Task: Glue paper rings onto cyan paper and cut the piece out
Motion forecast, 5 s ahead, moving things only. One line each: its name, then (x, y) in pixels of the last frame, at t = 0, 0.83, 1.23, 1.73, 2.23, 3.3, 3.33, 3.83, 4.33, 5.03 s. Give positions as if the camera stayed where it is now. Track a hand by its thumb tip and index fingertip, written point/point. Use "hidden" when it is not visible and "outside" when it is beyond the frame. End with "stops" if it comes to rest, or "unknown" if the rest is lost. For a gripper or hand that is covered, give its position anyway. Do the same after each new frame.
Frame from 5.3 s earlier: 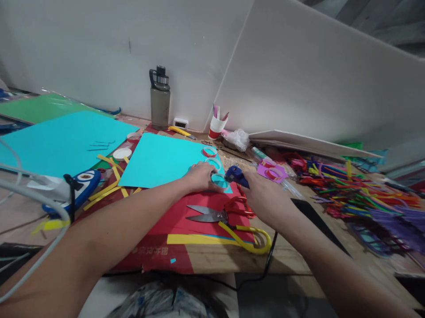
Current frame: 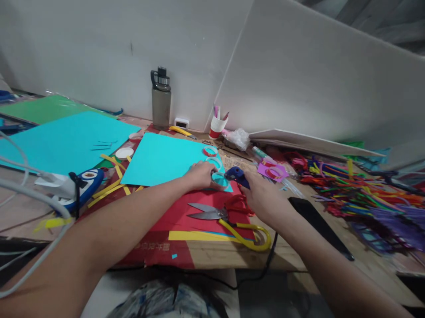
blue hot glue gun: (236, 176) (255, 170) (257, 164) (270, 164) (272, 163) (272, 163) (272, 163) (271, 164) (270, 164) (268, 164)
left hand: (227, 190)/(217, 177) (222, 184)/(213, 170) (221, 170)/(222, 164) (225, 184)/(231, 176) (226, 192)/(232, 180) (225, 198)/(235, 181) (225, 198)/(235, 181) (221, 184)/(222, 166) (220, 185)/(220, 166) (224, 184)/(229, 167)
right hand: (244, 186)/(239, 179) (252, 182)/(252, 180) (254, 173)/(255, 169) (263, 170)/(268, 170) (264, 171)/(268, 170) (264, 170)/(268, 171) (264, 170)/(268, 171) (263, 170)/(268, 171) stops

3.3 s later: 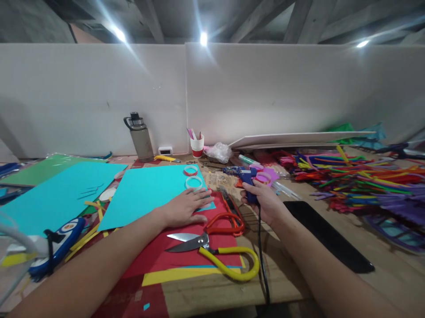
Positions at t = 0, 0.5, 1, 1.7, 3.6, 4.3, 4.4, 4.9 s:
blue hot glue gun: (246, 176) (246, 176) (245, 176) (244, 177) hidden (236, 183) stops
left hand: (208, 223)/(217, 201) (205, 207)/(204, 187) (205, 208)/(203, 188) (208, 207)/(211, 187) (205, 203)/(205, 186) (205, 201)/(204, 185) (204, 199)/(203, 184) (189, 180)/(191, 177)

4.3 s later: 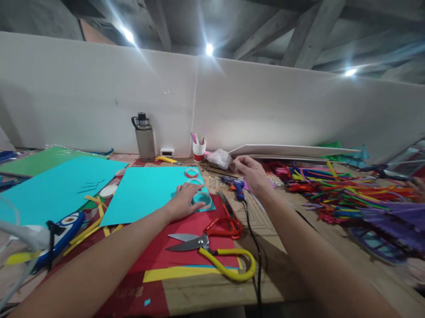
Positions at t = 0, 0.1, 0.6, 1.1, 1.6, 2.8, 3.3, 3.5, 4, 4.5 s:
cyan paper sheet with three rings: (157, 191) (157, 191) (157, 191) (157, 191) (157, 191) (157, 191) (157, 190) (157, 190) (157, 184) (161, 179)
left hand: (205, 203)/(205, 188) (205, 201)/(204, 187) (191, 182)/(193, 179) (169, 176)/(171, 180) (174, 189)/(173, 183) (176, 219)/(180, 194) (174, 220)/(179, 192) (174, 220)/(179, 192) (190, 193)/(187, 215) (175, 182)/(181, 182)
right hand: (235, 162)/(234, 165) (233, 170)/(234, 173) outside (189, 201)/(185, 189) (193, 213)/(194, 192) (204, 194)/(205, 187) (201, 185)/(198, 187) (200, 188)/(199, 190) (201, 178)/(199, 177) (203, 177)/(200, 178)

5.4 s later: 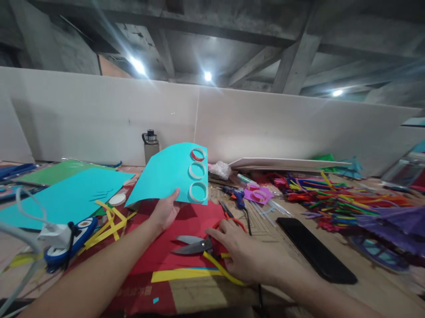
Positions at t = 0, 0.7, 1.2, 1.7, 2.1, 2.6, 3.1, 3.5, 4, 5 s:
cyan paper sheet with three rings: (171, 174) (159, 156) (144, 162) (163, 166) (162, 168) (162, 168) (164, 169) (164, 168) (168, 170) (166, 173)
scissors with yellow and red handles: (211, 247) (212, 200) (200, 206) (201, 205) (201, 205) (201, 206) (201, 205) (203, 207) (205, 206) (207, 205)
left hand: (180, 188)/(178, 178) (168, 169)/(163, 160) (169, 167)/(167, 159) (175, 175)/(177, 169) (177, 176)/(178, 170) (178, 178)/(178, 170) (181, 179)/(182, 172) (182, 180)/(184, 173) (172, 179)/(173, 170) (179, 182)/(179, 174)
right hand: (228, 259)/(207, 234) (205, 206)/(201, 197) (189, 212)/(192, 216) (189, 209)/(194, 218) (190, 208)/(194, 217) (190, 210)/(195, 218) (188, 209)/(192, 213) (191, 210)/(193, 215) (193, 211)/(195, 213) (195, 210)/(196, 211)

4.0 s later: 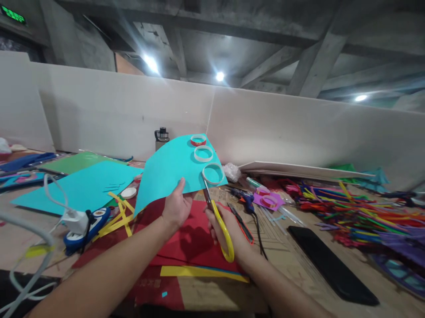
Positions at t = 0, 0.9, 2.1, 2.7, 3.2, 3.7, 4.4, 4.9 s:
cyan paper sheet with three rings: (179, 167) (177, 170) (178, 169) (179, 169) (177, 159) (175, 151) (191, 162) (194, 164)
scissors with yellow and red handles: (214, 206) (216, 205) (217, 205) (218, 204) (210, 209) (254, 210) (255, 217) (251, 217)
left hand: (184, 176)/(184, 168) (190, 180)/(190, 172) (191, 181)/(191, 173) (192, 183)/(194, 175) (175, 170)/(176, 162) (165, 167)/(171, 160) (170, 172)/(177, 164) (174, 174)/(180, 167)
right hand: (203, 209)/(204, 212) (205, 209)/(205, 210) (204, 208)/(206, 210) (213, 202)/(207, 211) (201, 215)/(202, 218) (245, 218)/(244, 224) (249, 225)/(245, 230) (244, 224)/(242, 230)

